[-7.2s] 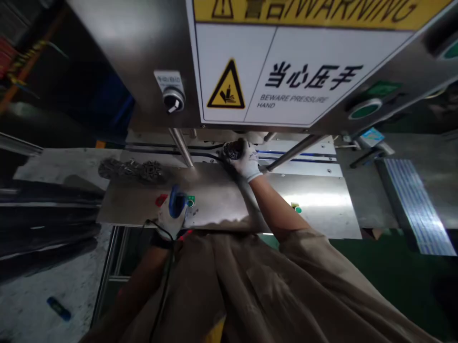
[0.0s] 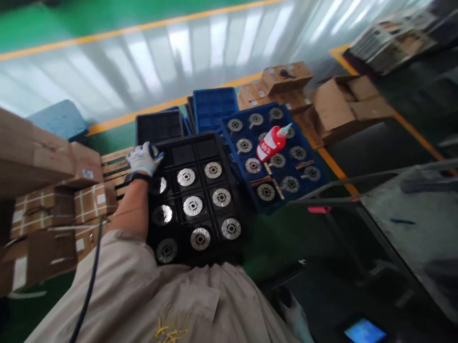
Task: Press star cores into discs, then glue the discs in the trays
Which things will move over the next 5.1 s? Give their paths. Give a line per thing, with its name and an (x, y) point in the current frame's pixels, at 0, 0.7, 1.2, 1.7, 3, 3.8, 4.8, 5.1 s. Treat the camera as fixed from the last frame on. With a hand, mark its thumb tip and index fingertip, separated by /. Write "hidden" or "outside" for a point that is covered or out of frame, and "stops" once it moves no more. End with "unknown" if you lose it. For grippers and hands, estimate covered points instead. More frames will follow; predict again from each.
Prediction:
left hand: (162, 156)/(149, 148) (393, 232)/(367, 192) outside outside outside outside (415, 331)/(408, 332) outside/(408, 342)
right hand: (279, 297)/(278, 291) (323, 333)/(327, 315) outside outside outside outside outside outside

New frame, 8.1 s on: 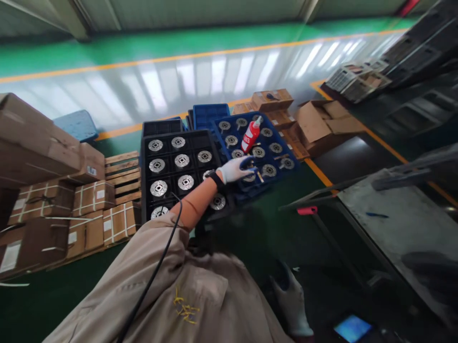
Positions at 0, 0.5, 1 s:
left hand: (251, 172)/(252, 157) (384, 278)/(360, 248) outside
right hand: (272, 275)/(276, 265) outside outside

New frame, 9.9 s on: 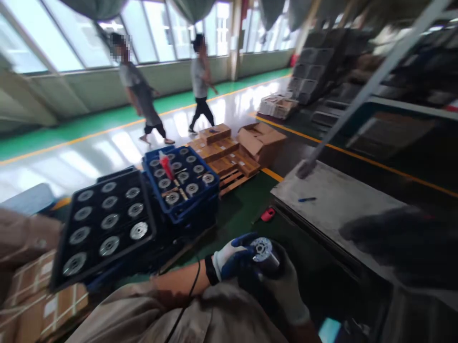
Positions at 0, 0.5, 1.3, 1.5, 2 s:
round metal rotor core: (263, 252) (165, 233) (125, 176) (128, 177) (125, 173)
left hand: (252, 253)/(257, 238) (149, 229)/(162, 220) (132, 182)/(124, 173) (134, 176)/(127, 175) (131, 177)/(129, 175)
right hand: (254, 270)/(267, 246) (162, 251)/(167, 221) (155, 213)/(166, 202) (175, 220)/(187, 213) (163, 176)/(172, 164)

